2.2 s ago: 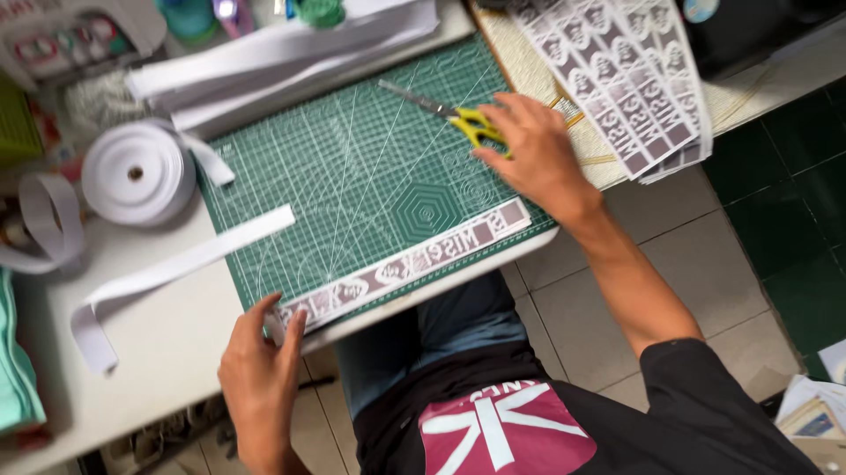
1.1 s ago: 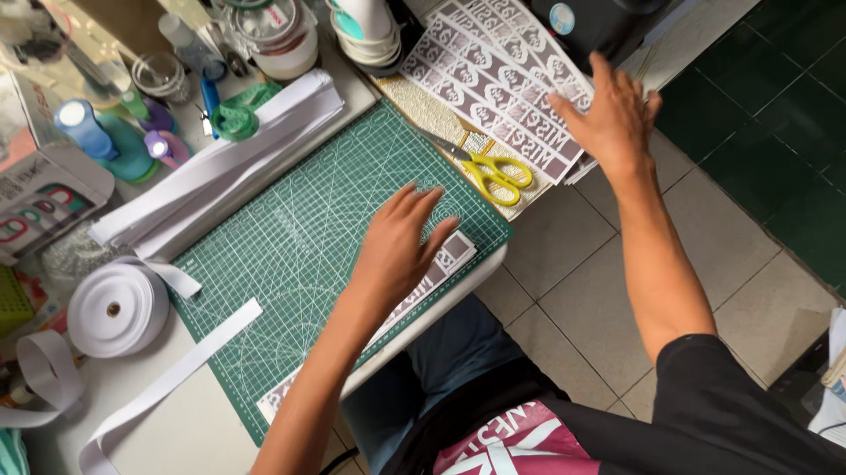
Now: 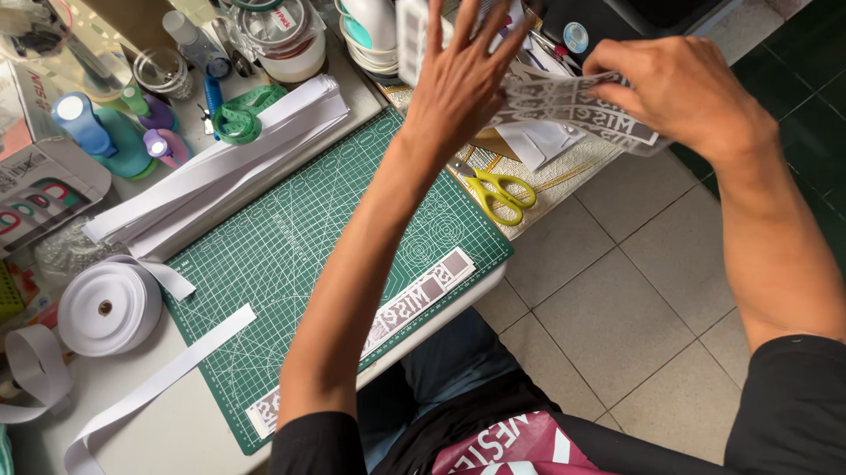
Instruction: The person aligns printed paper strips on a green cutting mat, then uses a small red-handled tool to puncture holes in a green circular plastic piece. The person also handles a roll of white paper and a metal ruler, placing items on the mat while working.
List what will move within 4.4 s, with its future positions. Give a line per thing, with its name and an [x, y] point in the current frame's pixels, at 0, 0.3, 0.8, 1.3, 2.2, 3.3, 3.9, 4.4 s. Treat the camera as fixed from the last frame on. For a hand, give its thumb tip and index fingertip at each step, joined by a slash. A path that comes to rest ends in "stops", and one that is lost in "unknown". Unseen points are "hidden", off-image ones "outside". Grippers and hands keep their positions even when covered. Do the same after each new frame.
stack of printed paper sheets: [542, 92] [529, 124] [522, 128] [508, 129] [696, 10] [714, 28] hidden hidden
red-handled thread snips: [555, 50] [555, 50] [555, 50] [555, 50] [555, 50] [555, 50] [519, 147] [368, 177]
left hand: [497, 91]/[523, 23] [485, 96]/[483, 86] [402, 121]/[410, 83] [406, 130]/[408, 117] [413, 48]/[422, 30] [316, 268]/[320, 234] [260, 292]/[248, 272] [286, 302]/[277, 276]
right hand: [589, 94]/[598, 71] [593, 110]/[595, 83] [623, 129]/[632, 86] [603, 137]/[598, 125] [724, 6]/[719, 2] [573, 122]/[585, 101] [537, 142]/[524, 122] [420, 166]/[409, 146]

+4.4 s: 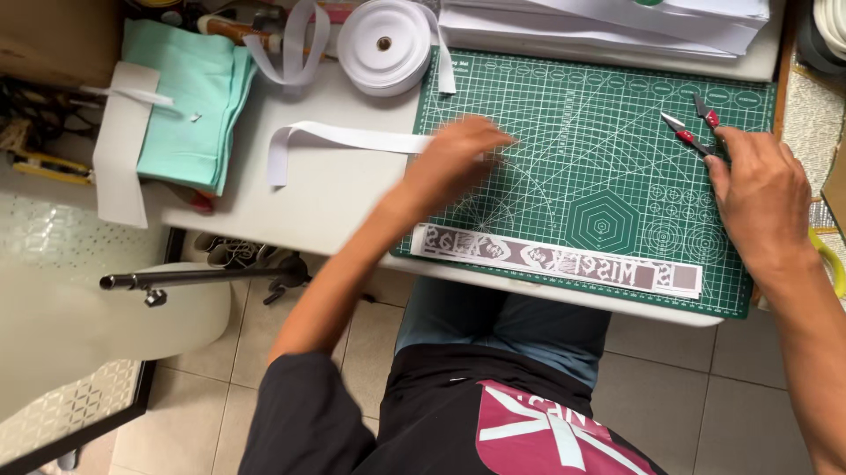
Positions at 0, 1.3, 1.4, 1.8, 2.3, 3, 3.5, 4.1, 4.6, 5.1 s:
red-handled thread snips: [701, 129] hidden hidden outside stops
cut white ribbon strip: [370, 140] [370, 140] [370, 140] [372, 134] [444, 157] [579, 199] [569, 195] stops
printed paper strip: [542, 260] [542, 260] [542, 260] [542, 260] [542, 260] [542, 260] [542, 260] [564, 253] [580, 132] [586, 133]
left hand: [495, 167]/[513, 141] [377, 154]/[373, 138] [378, 152]/[374, 128] [394, 147]/[388, 124] [483, 165]/[466, 161] [456, 177]/[429, 185] [490, 269]/[494, 230] [496, 246]/[491, 226] [493, 114]/[495, 101] [465, 120]/[459, 99]
right hand: [710, 160]/[725, 135] outside [780, 174]/[809, 149] [477, 160]/[481, 137] [536, 157]/[540, 156] [701, 223]/[713, 209] [628, 286]/[637, 264] [644, 265]/[645, 253] [670, 138]/[669, 132] [723, 152]/[724, 139]

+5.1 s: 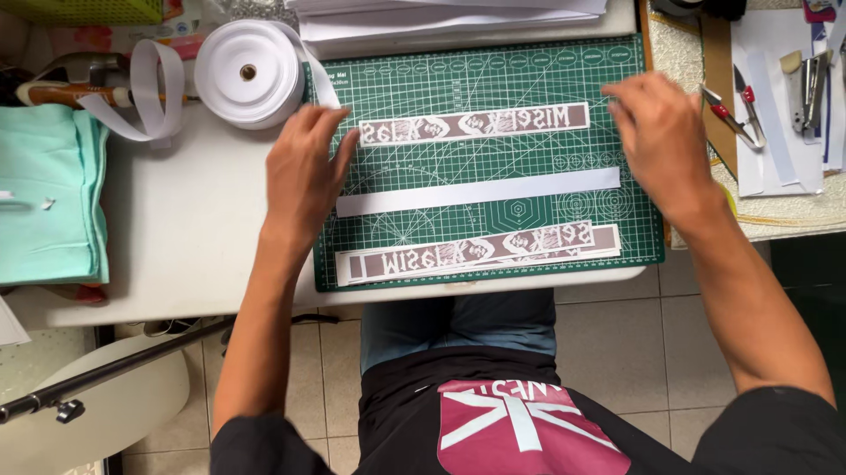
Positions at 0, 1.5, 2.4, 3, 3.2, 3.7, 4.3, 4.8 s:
left hand: [357, 135]/[344, 114] [376, 204]/[358, 146] [377, 203]/[357, 147] [376, 214]/[361, 158] [376, 220]/[362, 163] stops
right hand: [609, 111]/[607, 97] [576, 169]/[583, 137] [578, 168]/[584, 136] [580, 171]/[587, 140] [583, 174]/[586, 144] [585, 177]/[580, 149] stops

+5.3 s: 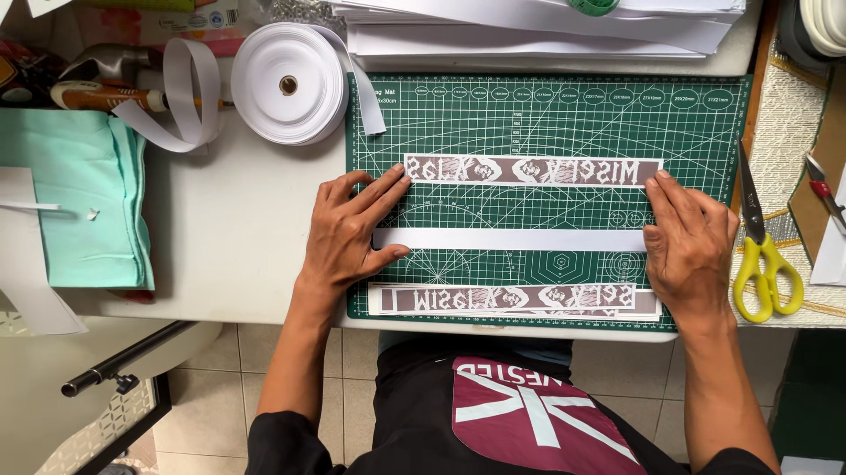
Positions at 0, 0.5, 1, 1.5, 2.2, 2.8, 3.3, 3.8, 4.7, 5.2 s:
thin green tape roll: hidden hidden hidden hidden hidden hidden outside [666, 19] [473, 341] [515, 317]
left hand: [419, 254]/[406, 178] [419, 249]/[405, 178] [419, 248]/[403, 177] [415, 249]/[403, 179] [410, 249]/[403, 177] [387, 242]/[393, 164] [388, 225]/[390, 150] [386, 220]/[387, 155] [467, 335]/[469, 316] [497, 305]/[503, 313]
right hand: [644, 223]/[651, 189] [643, 225]/[648, 185] [642, 225]/[649, 186] [644, 227]/[647, 186] [641, 228]/[646, 184] [695, 203]/[682, 167] outside outside [496, 378]/[497, 357] [545, 328]/[525, 325]

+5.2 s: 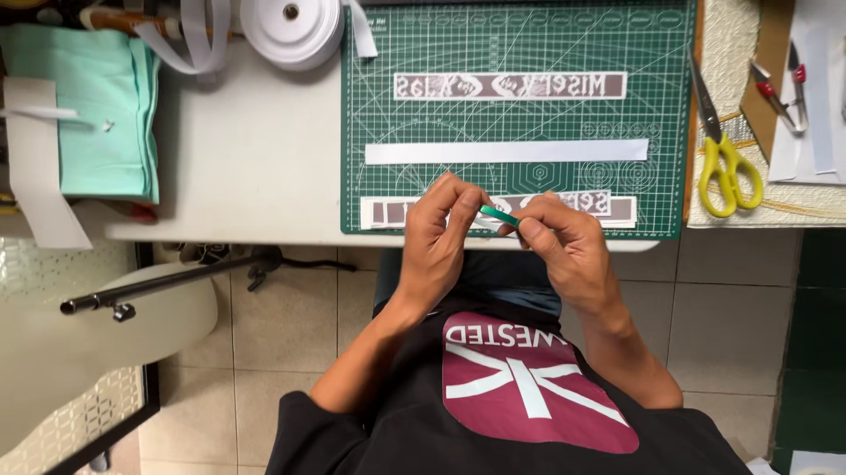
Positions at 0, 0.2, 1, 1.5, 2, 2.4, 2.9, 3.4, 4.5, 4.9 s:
thin green tape roll: [496, 215] [513, 214] [493, 161] [482, 168] [481, 167] [482, 169] [483, 164] [481, 163] [490, 178] [497, 175]
left hand: [476, 192]/[484, 210] [491, 208]/[510, 209] [501, 204]/[509, 172] [507, 212]/[513, 177] [504, 211]/[510, 180] [507, 212]/[513, 179] [506, 209]/[515, 176] [506, 208]/[513, 174] [512, 224]/[525, 193] [518, 222]/[533, 186]
right hand: [524, 225]/[507, 233] [534, 208]/[528, 215] [511, 198]/[528, 174] [513, 201]/[524, 183] [512, 205]/[518, 194] [515, 202]/[523, 188] [512, 202]/[528, 182] [511, 201]/[528, 176] [532, 200]/[537, 187] [525, 209]/[551, 187]

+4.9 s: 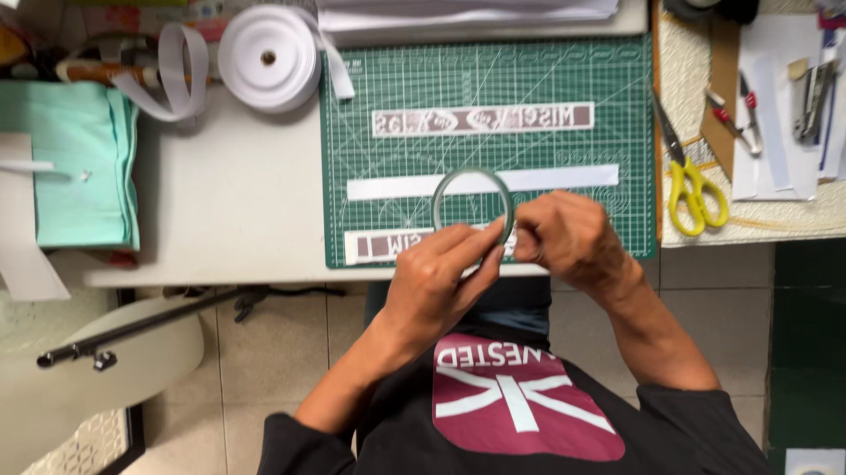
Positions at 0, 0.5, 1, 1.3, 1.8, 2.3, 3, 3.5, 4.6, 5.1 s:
cut white ribbon strip: [482, 182] [482, 182] [482, 182] [482, 182] [482, 182] [482, 182] [482, 182] [482, 182] [488, 184] [485, 137]
thin green tape roll: [473, 208] [462, 201] [464, 203] [464, 207] [446, 198] [414, 191] [246, 190] [249, 188] stops
left hand: [496, 253]/[507, 220] [492, 244]/[499, 213] [492, 249]/[501, 217] [493, 251]/[502, 217] [485, 236]/[484, 198] [454, 219]/[450, 187] [283, 193]/[274, 178] [271, 191]/[262, 174] [364, 197]/[358, 190] [342, 140]/[345, 135]
right hand: [503, 238]/[526, 217] [505, 221]/[513, 214] [504, 223]/[517, 219] [498, 230]/[518, 222] [505, 222]/[515, 224] [486, 222]/[495, 223] [614, 178]/[617, 168] [629, 179]/[633, 169] [615, 189]/[622, 178] [624, 132]/[624, 129]

